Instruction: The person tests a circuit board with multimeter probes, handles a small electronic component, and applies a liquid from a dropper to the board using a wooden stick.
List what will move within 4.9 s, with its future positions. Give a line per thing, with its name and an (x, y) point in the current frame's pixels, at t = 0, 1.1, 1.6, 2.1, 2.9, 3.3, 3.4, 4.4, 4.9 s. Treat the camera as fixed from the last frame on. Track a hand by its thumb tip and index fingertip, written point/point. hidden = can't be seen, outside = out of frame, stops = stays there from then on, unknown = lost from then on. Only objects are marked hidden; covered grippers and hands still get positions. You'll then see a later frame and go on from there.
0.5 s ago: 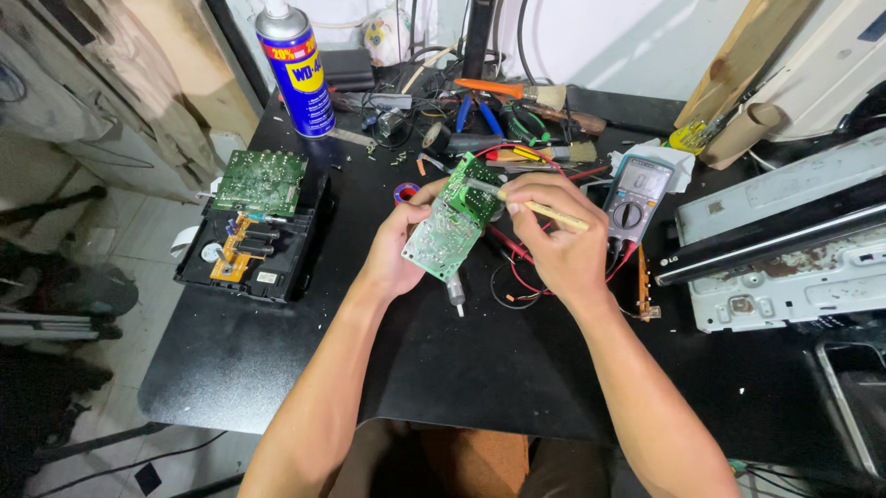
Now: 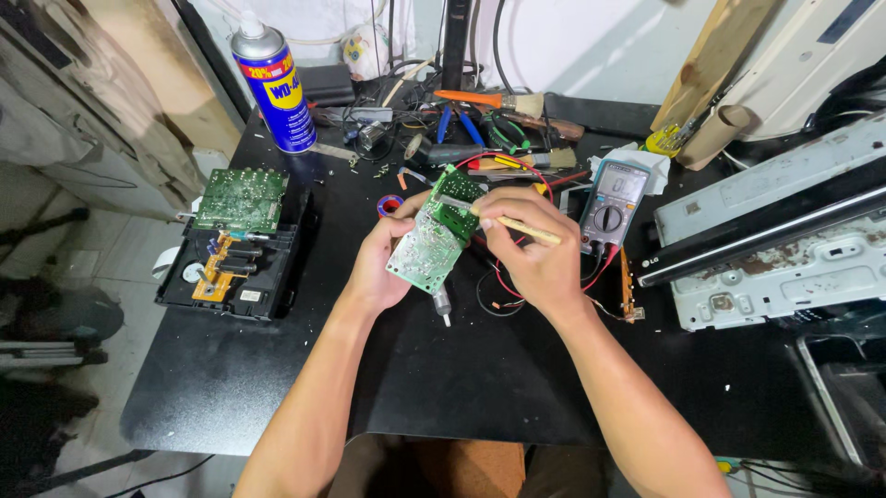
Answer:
green rectangular circuit board: (436, 230) (439, 228) (443, 235) (436, 227) (429, 225) (424, 220) (423, 220) (414, 222) (413, 219)
small brush with wooden handle: (504, 221) (512, 214) (486, 230) (495, 229) (491, 228) (553, 197) (546, 202) (521, 220) (532, 213)
left hand: (408, 221)/(444, 193) (409, 220)/(443, 192) (420, 222)/(451, 198) (407, 218)/(440, 191) (396, 213)/(435, 179) (385, 212)/(430, 180) (385, 209)/(431, 179) (384, 202)/(429, 178) (380, 200)/(428, 176)
right hand: (488, 219)/(489, 211) (492, 212)/(491, 205) (468, 235)/(468, 226) (485, 222)/(482, 212) (474, 232)/(468, 224) (536, 192)/(533, 186) (524, 198)/(527, 191) (500, 212)/(498, 203) (506, 209)/(504, 198)

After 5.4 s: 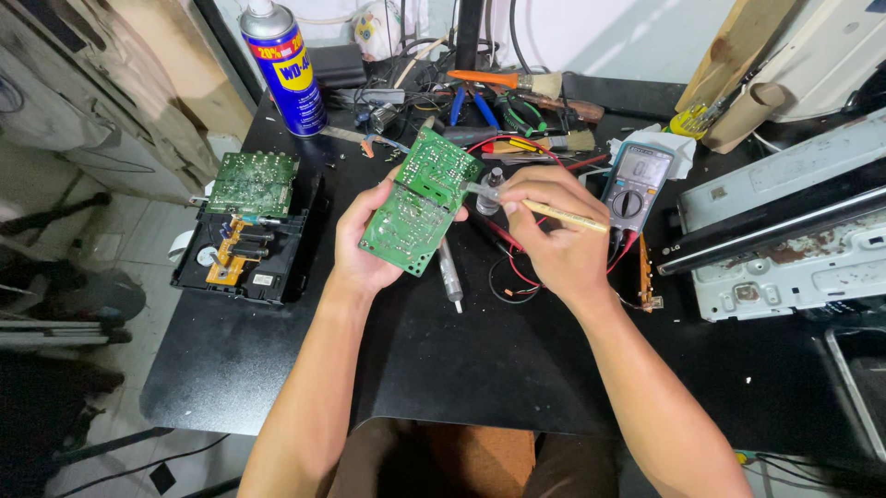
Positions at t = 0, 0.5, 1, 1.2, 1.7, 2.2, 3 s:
small brush with wooden handle: (537, 208) (537, 211) (537, 210) (544, 203) (544, 202) (523, 221) (529, 215)
right hand: (505, 207)/(506, 199) (507, 205)/(509, 196) (513, 203)/(513, 196) (519, 198)/(517, 188) (515, 198)/(514, 189) (494, 224)/(491, 214) (498, 215)/(500, 206)

